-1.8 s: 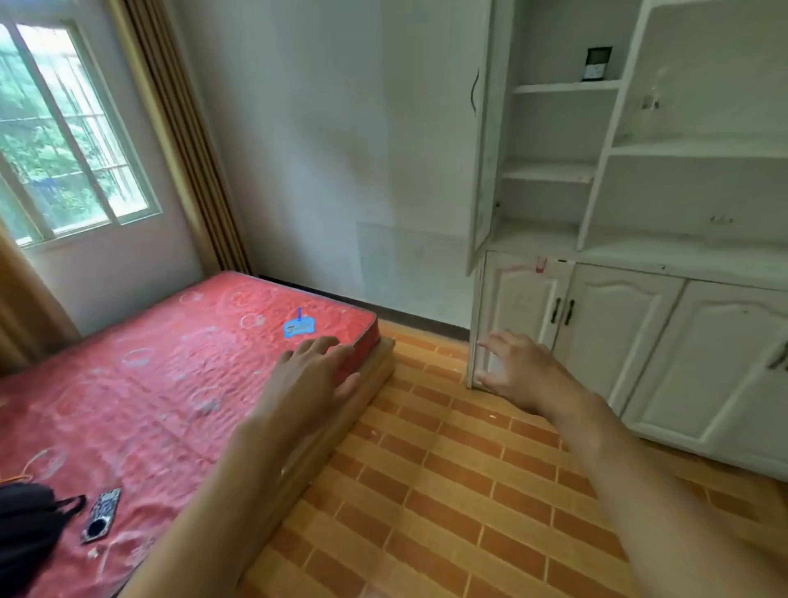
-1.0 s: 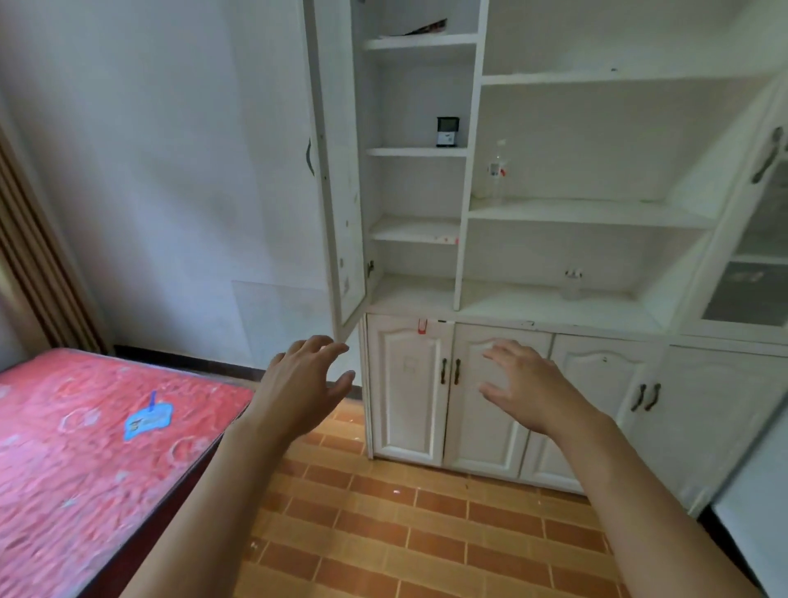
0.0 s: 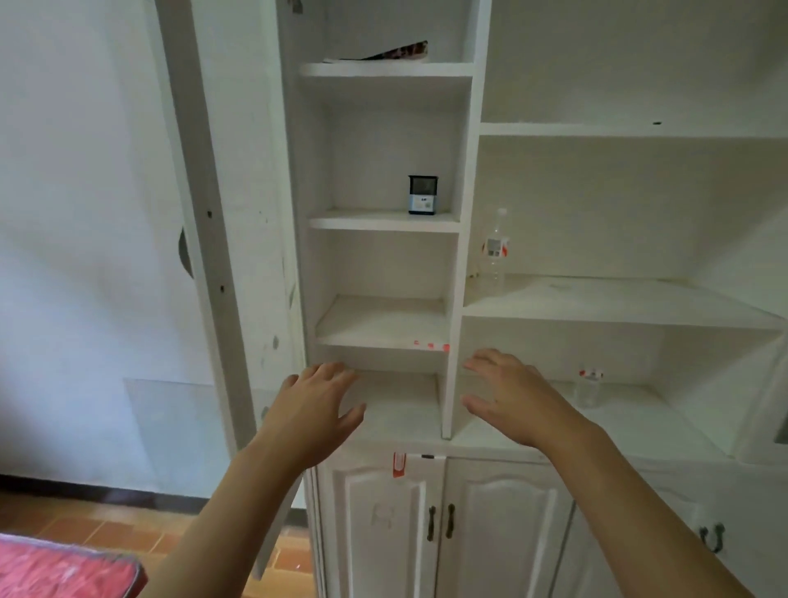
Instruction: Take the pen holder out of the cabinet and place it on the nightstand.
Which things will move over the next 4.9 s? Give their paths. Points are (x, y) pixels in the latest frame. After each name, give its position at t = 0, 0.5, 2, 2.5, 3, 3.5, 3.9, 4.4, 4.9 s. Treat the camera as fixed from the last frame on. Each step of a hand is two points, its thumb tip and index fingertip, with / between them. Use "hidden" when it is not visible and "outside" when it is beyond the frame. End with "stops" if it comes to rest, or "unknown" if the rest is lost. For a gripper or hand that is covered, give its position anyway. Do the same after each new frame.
black mesh pen holder with blue label: (422, 195) (422, 195) (421, 202) (423, 202) (405, 200) (406, 201) (418, 202) (433, 278) (430, 371)
left hand: (365, 402)/(359, 369) (396, 289)/(389, 267) (381, 226)/(377, 222) (381, 225)/(377, 222) (381, 225)/(377, 222) (381, 225)/(376, 221) (381, 225)/(375, 222) (387, 276)/(382, 260) (384, 378)/(372, 370)
right hand: (465, 392)/(465, 354) (453, 272)/(449, 248) (401, 183)/(409, 172) (407, 186)/(412, 181) (393, 184)/(388, 168) (389, 180)/(387, 172) (404, 181)/(399, 169) (427, 263)/(419, 247) (427, 360)/(416, 348)

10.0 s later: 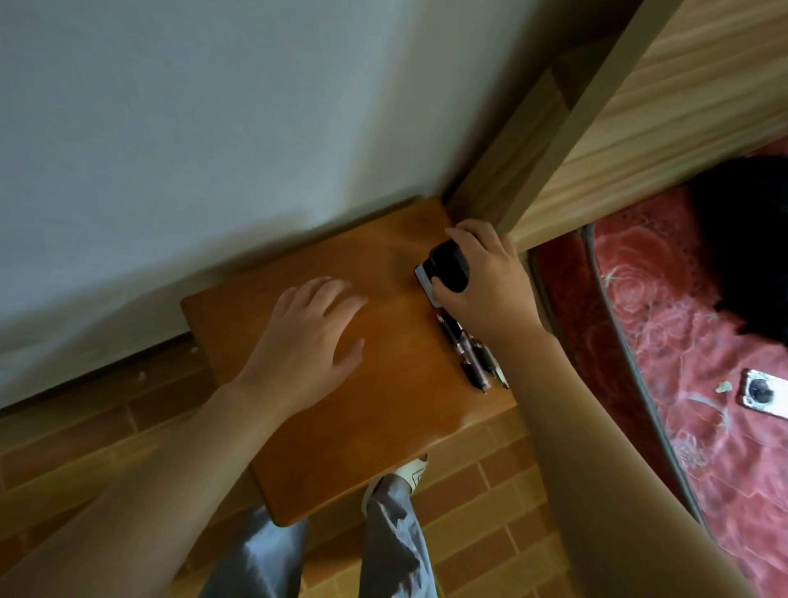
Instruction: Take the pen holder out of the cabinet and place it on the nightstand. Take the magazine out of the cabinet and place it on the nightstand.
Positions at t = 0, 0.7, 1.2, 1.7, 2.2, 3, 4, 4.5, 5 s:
left hand: (362, 338)/(363, 297) (356, 342)/(356, 302) (371, 344)/(370, 305) (440, 334)/(442, 282) (765, 469)/(761, 343) unknown
right hand: (435, 274)/(449, 232) (418, 280)/(438, 232) (436, 300)/(465, 240) (522, 356)/(557, 284) outside unknown

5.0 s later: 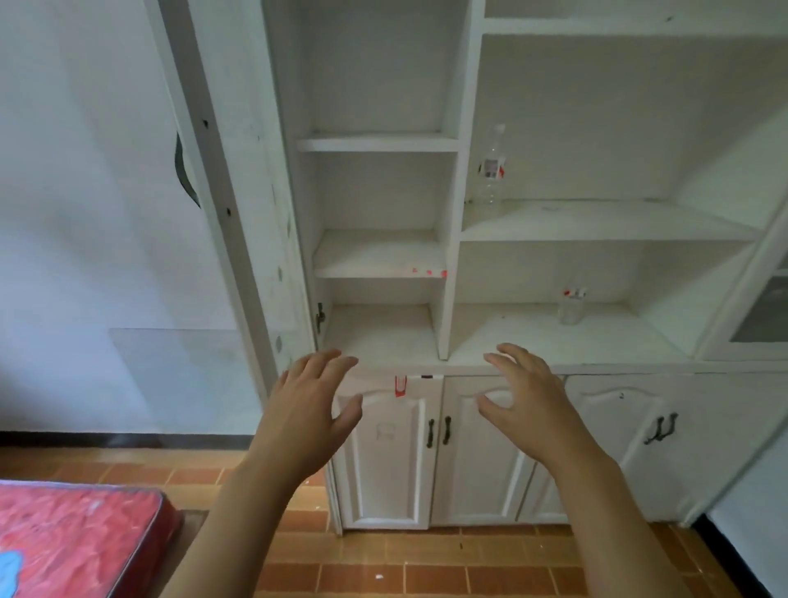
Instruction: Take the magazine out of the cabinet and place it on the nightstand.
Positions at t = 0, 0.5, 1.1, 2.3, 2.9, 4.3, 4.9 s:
left hand: (361, 395)/(355, 357) (388, 262)/(379, 235) (403, 123)/(393, 92) outside outside outside outside
right hand: (480, 394)/(488, 353) (481, 257)/(482, 223) (478, 100)/(471, 64) outside outside outside outside

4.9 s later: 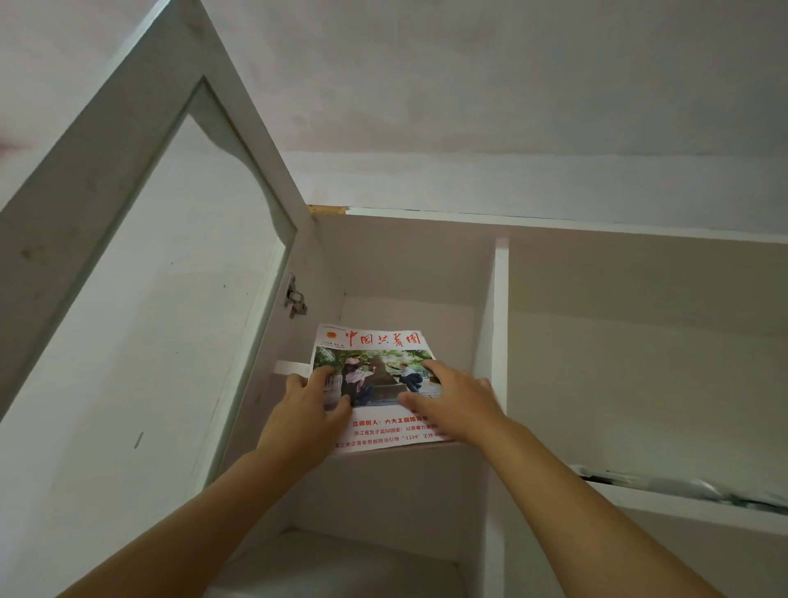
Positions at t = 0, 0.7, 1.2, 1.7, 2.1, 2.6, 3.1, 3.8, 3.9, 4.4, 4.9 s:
magazine with red Chinese title: (378, 385) (409, 413) outside outside outside hidden hidden hidden hidden hidden hidden
left hand: (347, 391)/(332, 364) (361, 442)/(347, 394) outside outside unknown
right hand: (398, 389)/(421, 357) (433, 430)/(458, 372) outside/(475, 584) outside outside unknown

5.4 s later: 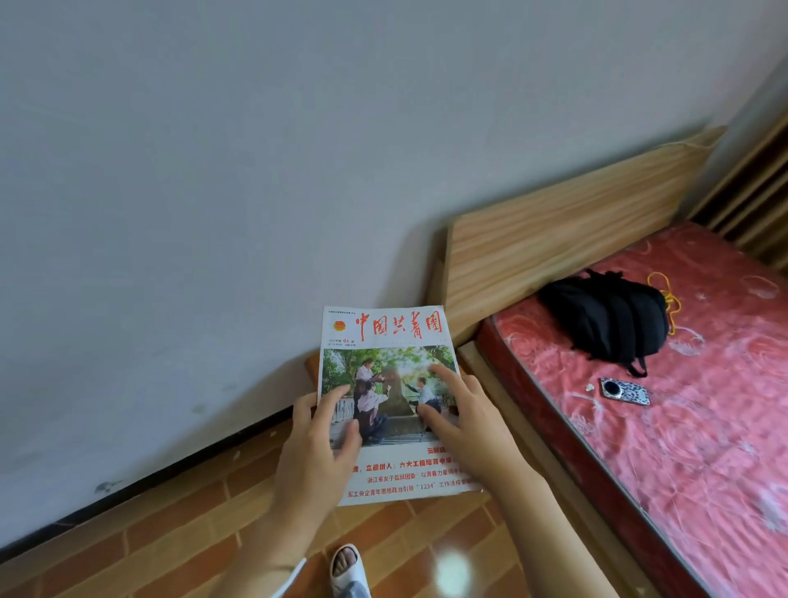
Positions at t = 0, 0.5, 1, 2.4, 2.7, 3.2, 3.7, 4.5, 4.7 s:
magazine with red Chinese title: (390, 399) (373, 370) (390, 371) (399, 380) stops
left hand: (356, 421)/(351, 390) (352, 389)/(342, 370) (381, 393)/(372, 381) (395, 413)/(390, 389) (396, 411)/(391, 388) (396, 411)/(391, 387) (392, 408)/(385, 391) (325, 459)/(304, 442) (281, 558)/(249, 535)
right hand: (420, 403)/(432, 360) (393, 370)/(397, 343) (409, 375)/(407, 349) (420, 403)/(412, 384) (420, 402)/(413, 383) (421, 402)/(413, 383) (423, 397)/(415, 378) (367, 439)/(352, 406) (343, 506)/(321, 465)

